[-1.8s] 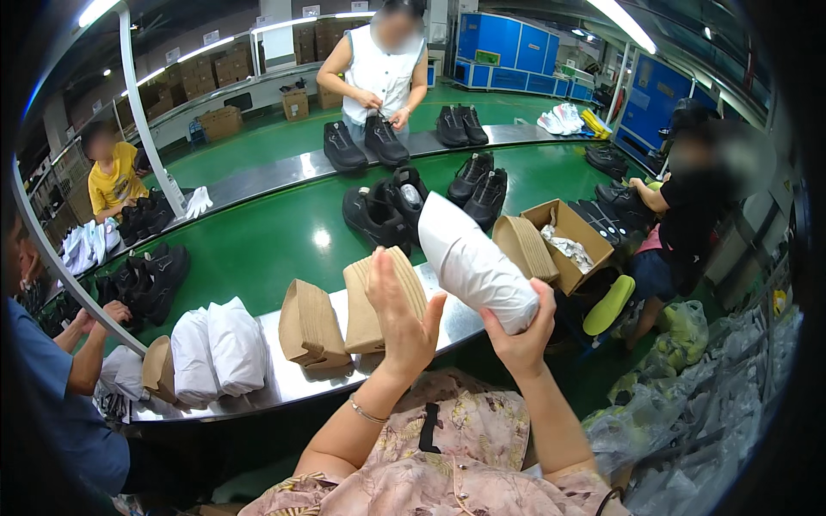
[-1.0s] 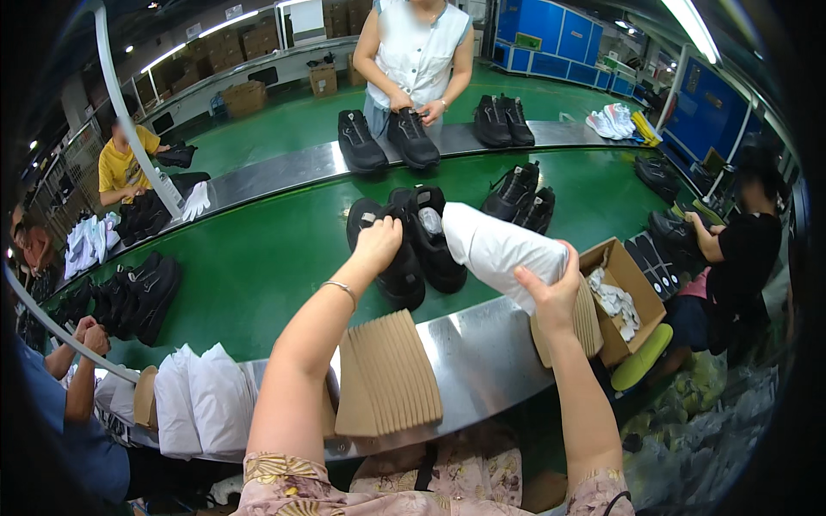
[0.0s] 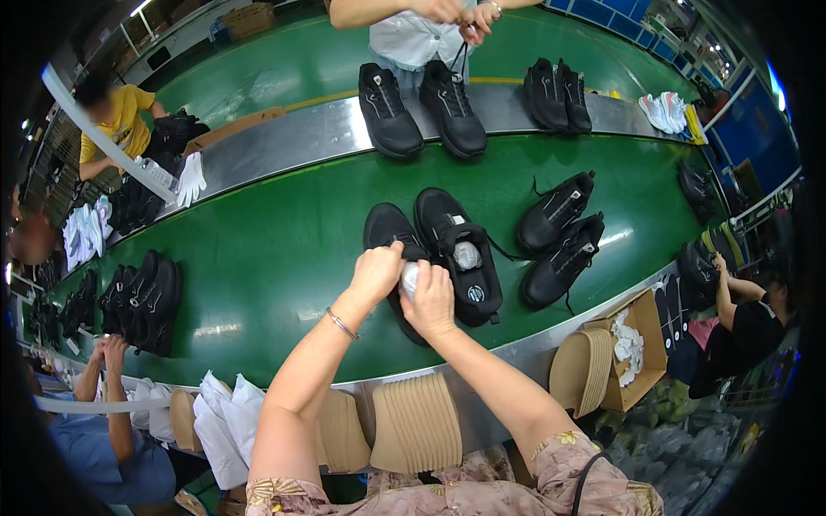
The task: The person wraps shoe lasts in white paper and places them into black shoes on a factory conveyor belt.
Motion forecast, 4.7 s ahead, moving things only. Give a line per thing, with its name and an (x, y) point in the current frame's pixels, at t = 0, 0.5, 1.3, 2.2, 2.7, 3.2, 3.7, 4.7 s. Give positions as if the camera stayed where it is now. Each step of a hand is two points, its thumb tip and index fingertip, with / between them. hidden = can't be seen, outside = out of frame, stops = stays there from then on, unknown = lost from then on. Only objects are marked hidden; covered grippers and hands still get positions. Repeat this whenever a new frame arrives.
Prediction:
white paper-wrapped shoe form: hidden hidden hidden (141, 440) (149, 420) (293, 509) (468, 470) (668, 341)
black shoe: (395, 264) (392, 260) (363, 270) stops
black shoe: (555, 213) (555, 213) (555, 213) (555, 213) (555, 213) (555, 213) (555, 213) (515, 211)
black shoe: (564, 261) (564, 261) (564, 261) (564, 261) (564, 261) (564, 261) (564, 261) (519, 263)
left hand: (403, 258)/(399, 250) (404, 259)/(398, 255) (420, 273)/(409, 233) (158, 453)/(152, 452) (155, 432)/(145, 432) outside (487, 490)/(494, 427) (539, 216)/(541, 207)
right hand: (410, 291)/(425, 259) (406, 277)/(414, 267) (586, 365)/(589, 353) (402, 441)/(394, 432) (474, 400)/(469, 387) outside/(322, 491) (492, 441)/(464, 440) (664, 371)/(659, 359)

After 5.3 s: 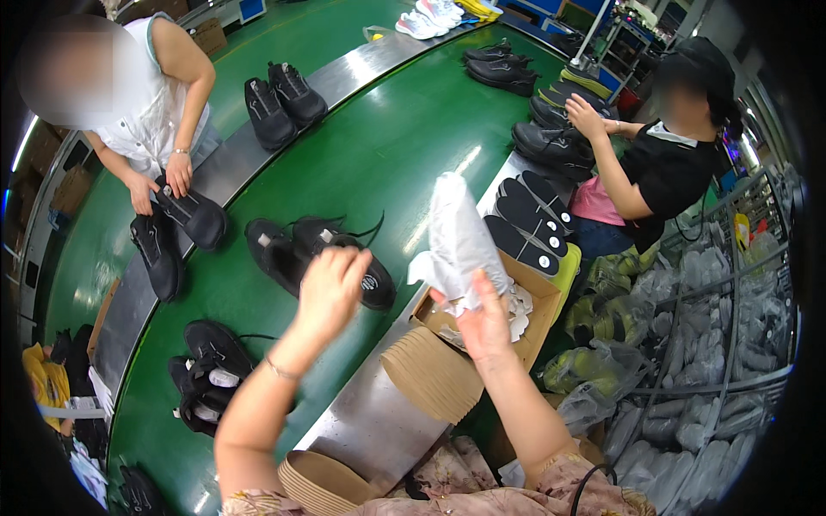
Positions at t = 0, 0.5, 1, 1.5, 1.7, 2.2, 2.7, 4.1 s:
white paper-wrapped shoe form: (458, 243) (375, 301) (384, 289) (343, 265) (342, 271) hidden hidden hidden
black shoe: (346, 261) (346, 261) (346, 261) (331, 262) (329, 259) (338, 262) (309, 292) (309, 292)
left hand: (359, 279)/(371, 258) (380, 323)/(385, 304) (335, 267)/(311, 252) (328, 270)/(328, 245) (328, 269)/(327, 249) (334, 267)/(335, 258) (323, 305)/(304, 280) unknown
right hand: (477, 275)/(468, 256) (390, 336)/(417, 311) (408, 308)/(432, 285) (351, 278)/(360, 259) (351, 290)/(361, 266) (352, 271)/(354, 260) (368, 274)/(361, 251) (211, 423)/(208, 420)

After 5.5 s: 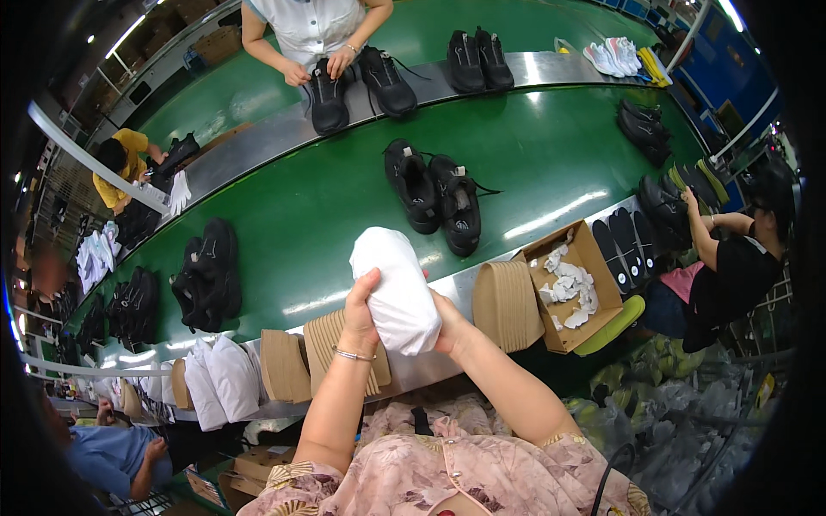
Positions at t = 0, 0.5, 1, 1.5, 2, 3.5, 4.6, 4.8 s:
white paper-wrapped shoe form: (395, 290) (394, 249) (400, 248) (400, 246) (404, 249) (390, 245) (394, 190) hidden
black shoe: (410, 184) (410, 184) (410, 184) (410, 184) (410, 184) (410, 184) (395, 196) (389, 195)
left hand: (367, 267)/(400, 257) (364, 222)/(392, 227) (376, 232)/(404, 231) (372, 239)/(402, 231) (383, 243)/(406, 237) (357, 205)/(375, 218) (390, 177)/(387, 177) (384, 178)/(381, 178)
right hand: (419, 280)/(397, 285) (420, 244)/(419, 223) (416, 250)/(422, 214) (395, 262)/(422, 212) (404, 258)/(412, 224) (390, 269)/(422, 248) (396, 206)/(403, 190) (392, 200)/(397, 192)

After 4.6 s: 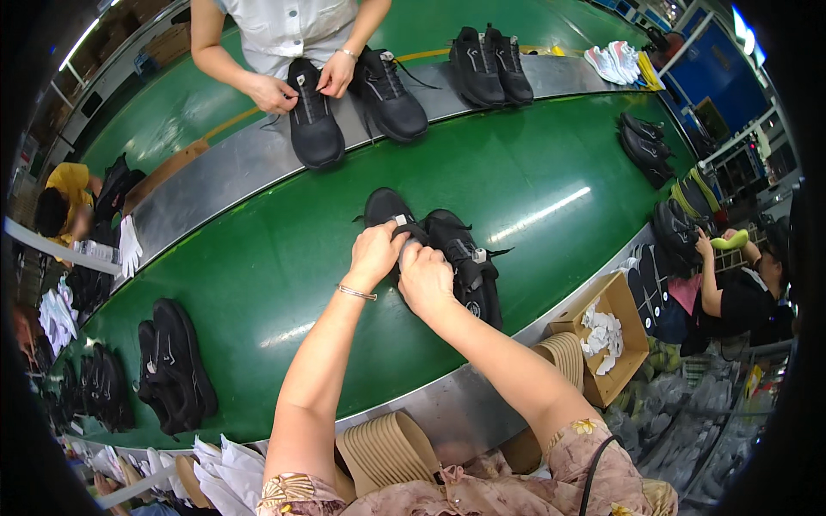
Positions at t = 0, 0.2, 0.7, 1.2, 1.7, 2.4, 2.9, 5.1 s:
white paper-wrapped shoe form: hidden hidden hidden hidden hidden (178, 488) (178, 488) (246, 446)
black shoe: (395, 239) (391, 237) (389, 237) (392, 244) (361, 285) stops
left hand: (405, 234)/(397, 231) (396, 235)/(389, 233) (382, 234)/(374, 233) (374, 229)/(364, 229) (369, 283)/(345, 247) outside outside outside
right hand: (412, 268)/(421, 248) (404, 259)/(411, 248) (381, 251)/(385, 245) (379, 275)/(389, 241) (488, 428)/(491, 417) (500, 443)/(492, 443) (379, 481)/(369, 484) (207, 509)/(199, 492)

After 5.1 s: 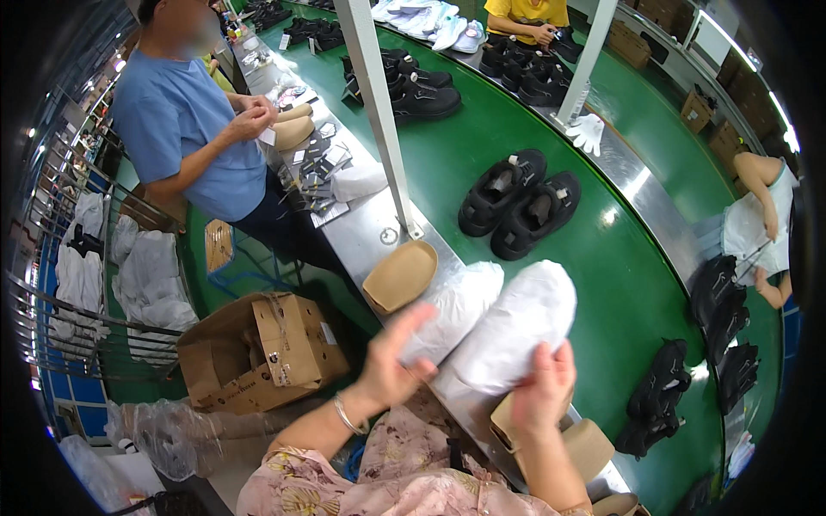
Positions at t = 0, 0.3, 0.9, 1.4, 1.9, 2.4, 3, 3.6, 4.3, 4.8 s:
white paper-wrapped shoe form: (516, 329) (571, 338) (533, 372) outside (509, 499) (557, 510) outside (608, 494) (612, 502) outside
white paper-wrapped shoe form: (359, 182) (359, 182) (498, 343) (619, 488) (579, 482) stops
left hand: (441, 365)/(426, 309) (350, 197)/(344, 162) (288, 234)/(267, 214) (582, 511)/(605, 479) (568, 493)/(577, 472) outside outside (652, 504)/(650, 496) (659, 510)/(653, 506) outside/(627, 515)
right hand: (542, 346)/(544, 325) (602, 332)/(588, 311) (610, 403)/(606, 382) outside outside outside outside outside outside outside

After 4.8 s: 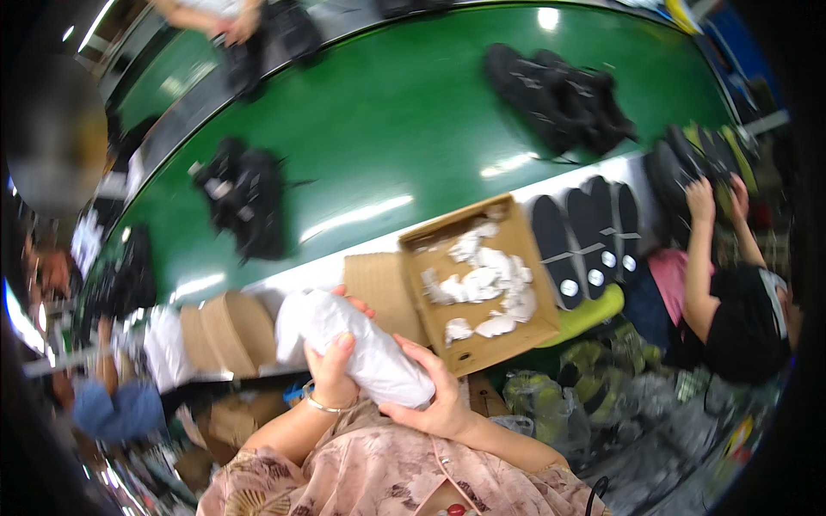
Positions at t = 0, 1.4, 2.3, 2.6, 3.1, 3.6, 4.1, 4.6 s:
white paper-wrapped shoe form: (357, 348) (320, 315) hidden hidden hidden hidden hidden hidden
white paper-wrapped shoe form: hidden (193, 339) (242, 343) (272, 323) (472, 194) (587, 117) (549, 106) hidden
left hand: (347, 326)/(345, 303) (198, 369)/(187, 371) (201, 385)/(218, 356) (228, 363)/(254, 337) (475, 175)/(477, 191) (575, 90)/(557, 64) (564, 78)/(555, 75) (568, 87)/(560, 87)
right hand: (384, 407)/(407, 346) (355, 372)/(354, 362) (271, 372)/(257, 361) (281, 356)/(271, 346) (481, 269)/(533, 246) (615, 133)/(623, 114) (567, 117)/(578, 102) (558, 120)/(563, 103)

